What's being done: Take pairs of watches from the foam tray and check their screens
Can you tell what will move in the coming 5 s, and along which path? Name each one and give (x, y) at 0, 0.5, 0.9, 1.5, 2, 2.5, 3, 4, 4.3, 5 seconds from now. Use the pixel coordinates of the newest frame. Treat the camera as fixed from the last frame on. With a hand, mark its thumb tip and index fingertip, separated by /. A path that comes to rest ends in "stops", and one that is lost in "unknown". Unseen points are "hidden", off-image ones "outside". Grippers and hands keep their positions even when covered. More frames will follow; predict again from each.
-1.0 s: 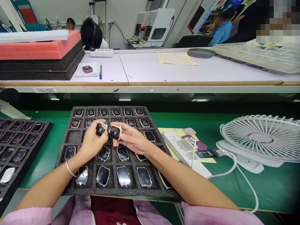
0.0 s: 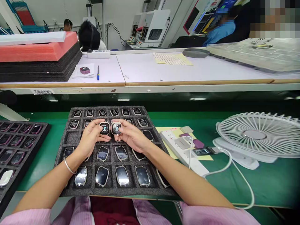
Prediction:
silver smartwatch: (105, 128) (106, 130) (106, 130) (106, 130) (107, 132) (107, 132) (107, 131) (90, 155) (66, 187) (101, 125)
silver smartwatch: (116, 128) (117, 129) (117, 129) (118, 129) (118, 131) (118, 131) (117, 131) (142, 221) (123, 157) (114, 124)
left hand: (104, 126)/(103, 121) (107, 132)/(105, 124) (108, 132)/(106, 124) (108, 135)/(106, 125) (106, 130)/(107, 125) (107, 132)/(107, 126) (108, 132)/(107, 126) unknown
right hand: (117, 129)/(113, 121) (116, 132)/(114, 123) (115, 132)/(114, 124) (115, 136)/(114, 124) (115, 131)/(114, 125) (116, 134)/(114, 126) (115, 133)/(113, 126) outside/(118, 193) unknown

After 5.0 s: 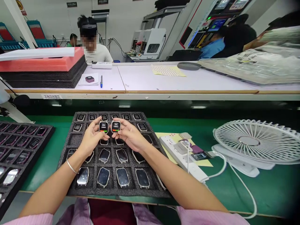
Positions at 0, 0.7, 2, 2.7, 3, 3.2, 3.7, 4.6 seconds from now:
left hand: (107, 132)/(103, 118) (108, 134)/(105, 123) (105, 137)/(106, 122) (107, 135)/(106, 121) (109, 134)/(106, 122) (108, 134)/(107, 121) (107, 133)/(108, 124) (105, 135)/(107, 121)

